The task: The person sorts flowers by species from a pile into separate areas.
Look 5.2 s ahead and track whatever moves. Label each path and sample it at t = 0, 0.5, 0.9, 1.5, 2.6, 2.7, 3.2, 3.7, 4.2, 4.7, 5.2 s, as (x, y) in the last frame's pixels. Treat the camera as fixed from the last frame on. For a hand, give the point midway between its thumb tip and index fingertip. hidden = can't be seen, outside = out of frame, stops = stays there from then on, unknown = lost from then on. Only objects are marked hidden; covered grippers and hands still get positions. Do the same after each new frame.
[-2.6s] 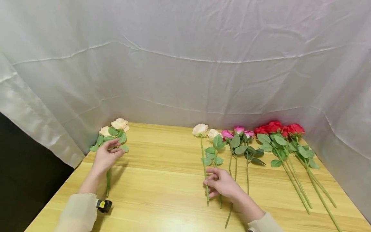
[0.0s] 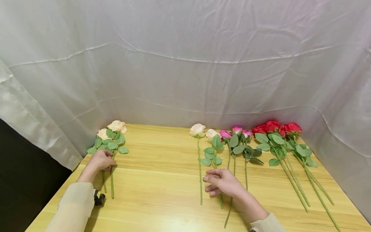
peach rose with long leafy stem: (114, 155) (113, 154) (113, 153) (112, 148) (175, 133) (180, 133) (186, 136) (190, 135) (205, 143) (210, 152) (212, 163)
left hand: (115, 159) (114, 157) (113, 156) (114, 150) (177, 138) (182, 139) (189, 143) (189, 141) (163, 138) (130, 142) (109, 152)
right hand: (207, 175) (207, 175) (207, 174) (216, 161) (195, 158) (192, 161) (191, 165) (194, 164) (206, 168) (214, 177) (216, 183)

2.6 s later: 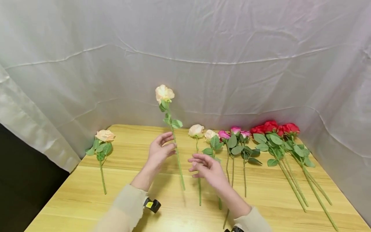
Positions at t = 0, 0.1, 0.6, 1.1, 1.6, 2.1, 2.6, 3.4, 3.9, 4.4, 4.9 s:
peach rose with long leafy stem: (173, 134) (178, 134) (185, 137) (189, 136) (203, 143) (209, 153) (211, 163) (206, 164) stops
left hand: (175, 139) (180, 140) (187, 144) (188, 142) (161, 139) (128, 143) (107, 154) (103, 159) (102, 160) (102, 160) (105, 160)
right hand: (194, 159) (191, 162) (190, 166) (193, 165) (205, 169) (213, 177) (214, 184) (212, 185) (212, 184) (212, 184) (214, 181)

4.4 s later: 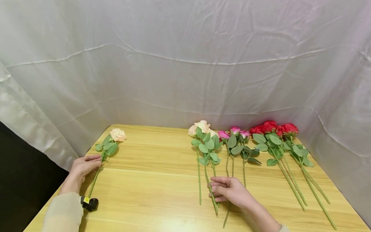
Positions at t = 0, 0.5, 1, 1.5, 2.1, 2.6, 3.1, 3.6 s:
peach rose with short leafy stem: (103, 160) (104, 158) (112, 150) (144, 140) (188, 142) (200, 148) (208, 153) (208, 157)
left hand: (102, 159) (105, 159) (113, 151) (144, 142) (187, 146) (200, 149) (208, 153) (208, 158)
right hand: (212, 183) (214, 181) (227, 161) (218, 152) (196, 164) (200, 168) (207, 170) (209, 175)

